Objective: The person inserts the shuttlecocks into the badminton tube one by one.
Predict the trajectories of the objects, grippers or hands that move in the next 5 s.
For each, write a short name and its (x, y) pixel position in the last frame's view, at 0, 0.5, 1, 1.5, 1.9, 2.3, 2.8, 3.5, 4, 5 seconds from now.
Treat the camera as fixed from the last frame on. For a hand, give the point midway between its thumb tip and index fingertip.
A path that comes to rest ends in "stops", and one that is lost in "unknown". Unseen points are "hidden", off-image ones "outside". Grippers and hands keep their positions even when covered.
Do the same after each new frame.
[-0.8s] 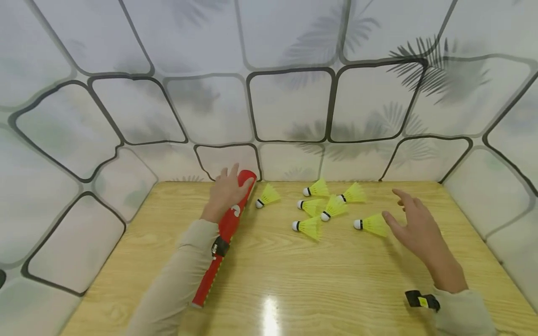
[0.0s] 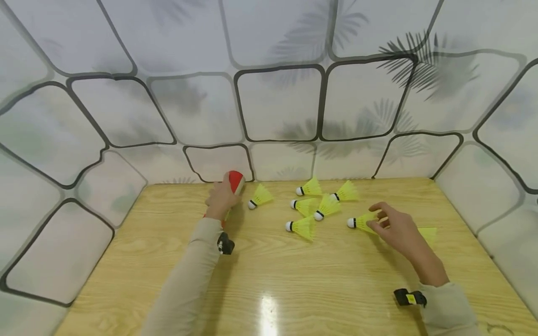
red badminton tube: (225, 217) (212, 226) (186, 225) (186, 224) (188, 220) (196, 221) (209, 215) (221, 218) (223, 217) (226, 219)
yellow shuttlecock: (364, 223) (364, 223) (364, 217) (367, 205) (368, 191) (365, 174) (359, 162) (325, 164) (306, 171) (290, 174)
left hand: (234, 184) (231, 184) (228, 173) (228, 176) (229, 177) (239, 182) (246, 184) (259, 191) (264, 194) (269, 197)
right hand: (367, 216) (366, 219) (368, 213) (375, 205) (382, 194) (380, 179) (377, 168) (345, 174) (324, 180) (297, 193)

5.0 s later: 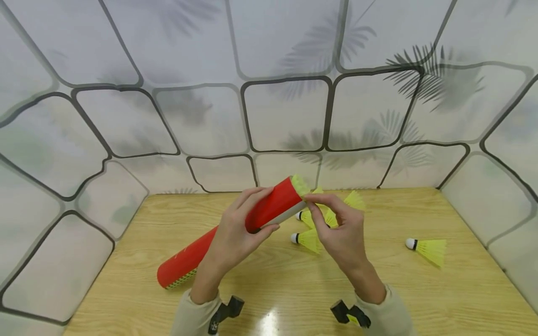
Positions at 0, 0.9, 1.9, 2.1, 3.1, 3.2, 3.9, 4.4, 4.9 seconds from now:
red badminton tube: (232, 231) (230, 231) (211, 230) (207, 229) (198, 230) (198, 230) (200, 231) (203, 231) (209, 230)
yellow shuttlecock: (307, 240) (307, 240) (307, 240) (307, 240) (304, 241) (304, 241) (302, 233) (303, 217) (309, 200)
left hand: (277, 208) (274, 208) (253, 198) (248, 197) (239, 194) (239, 194) (242, 195) (245, 197) (250, 199)
right hand: (306, 205) (307, 207) (310, 211) (312, 218) (306, 237) (306, 237) (306, 228) (310, 212) (319, 199)

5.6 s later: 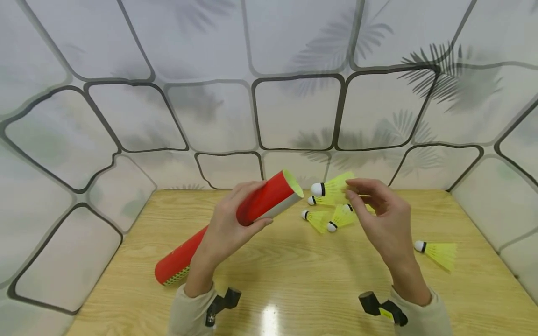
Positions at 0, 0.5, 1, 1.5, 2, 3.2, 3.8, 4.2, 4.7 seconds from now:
red badminton tube: (229, 228) (235, 229) (237, 230) (239, 231) (241, 232) (237, 228) (221, 227) (211, 226) (209, 227)
yellow shuttlecock: (333, 188) (330, 185) (323, 188) (314, 190) (311, 189) (304, 189) hidden hidden hidden
right hand: (347, 190) (346, 190) (336, 194) (320, 201) (314, 204) (314, 201) (325, 201) (319, 211) (316, 219)

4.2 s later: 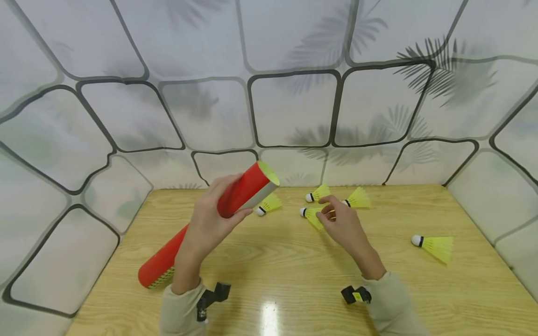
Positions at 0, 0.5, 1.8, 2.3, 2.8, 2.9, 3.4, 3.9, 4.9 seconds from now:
red badminton tube: (208, 225) (207, 226) (212, 227) (218, 228) (225, 228) (227, 228) (233, 229) (236, 230) (238, 231)
yellow shuttlecock: (313, 217) (311, 215) (312, 193) (319, 189) (328, 182) (329, 182) (329, 185) (323, 187) (314, 186)
left hand: (248, 194) (248, 193) (255, 196) (261, 199) (268, 202) (270, 202) (278, 206) (281, 208) (284, 209)
right hand: (317, 208) (314, 216) (317, 199) (323, 193) (333, 189) (334, 189) (335, 190) (325, 193) (310, 202)

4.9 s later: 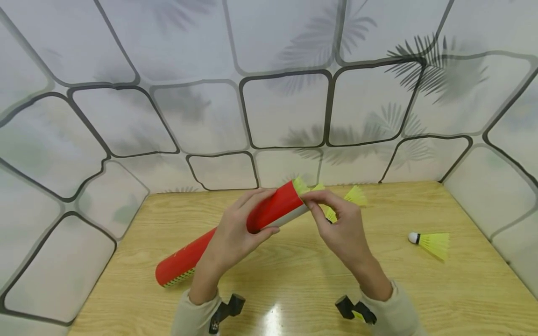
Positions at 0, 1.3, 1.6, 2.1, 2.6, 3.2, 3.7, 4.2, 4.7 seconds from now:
red badminton tube: (232, 233) (228, 230) (215, 229) (187, 232) (174, 234) (174, 233) (183, 233) (187, 233) (197, 232)
yellow shuttlecock: (265, 207) (265, 207) (265, 207) (265, 207) (265, 207) (261, 207) (265, 211) (275, 203) (290, 190)
left hand: (278, 210) (272, 208) (256, 203) (226, 196) (211, 193) (212, 193) (224, 195) (228, 196) (238, 198)
right hand: (304, 202) (304, 199) (309, 194) (297, 199) (277, 200) (266, 207) (269, 208) (279, 202) (293, 191)

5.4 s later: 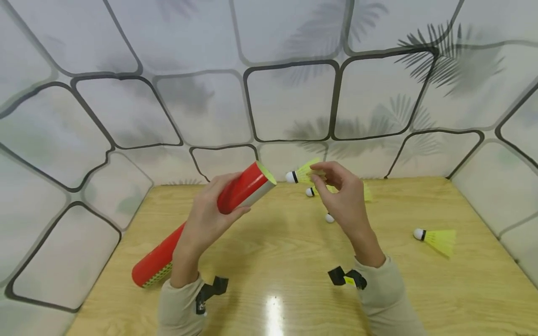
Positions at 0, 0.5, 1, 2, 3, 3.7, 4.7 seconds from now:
red badminton tube: (204, 224) (209, 224) (213, 224) (220, 225) (219, 225) (217, 225) (215, 224)
yellow shuttlecock: (303, 173) (305, 170) (305, 168) (289, 176) (282, 175) (279, 176) hidden
left hand: (245, 193) (250, 194) (254, 196) (263, 199) (263, 200) (262, 201) (258, 198)
right hand: (311, 174) (314, 172) (318, 170) (297, 182) (286, 189) (285, 191) (315, 177)

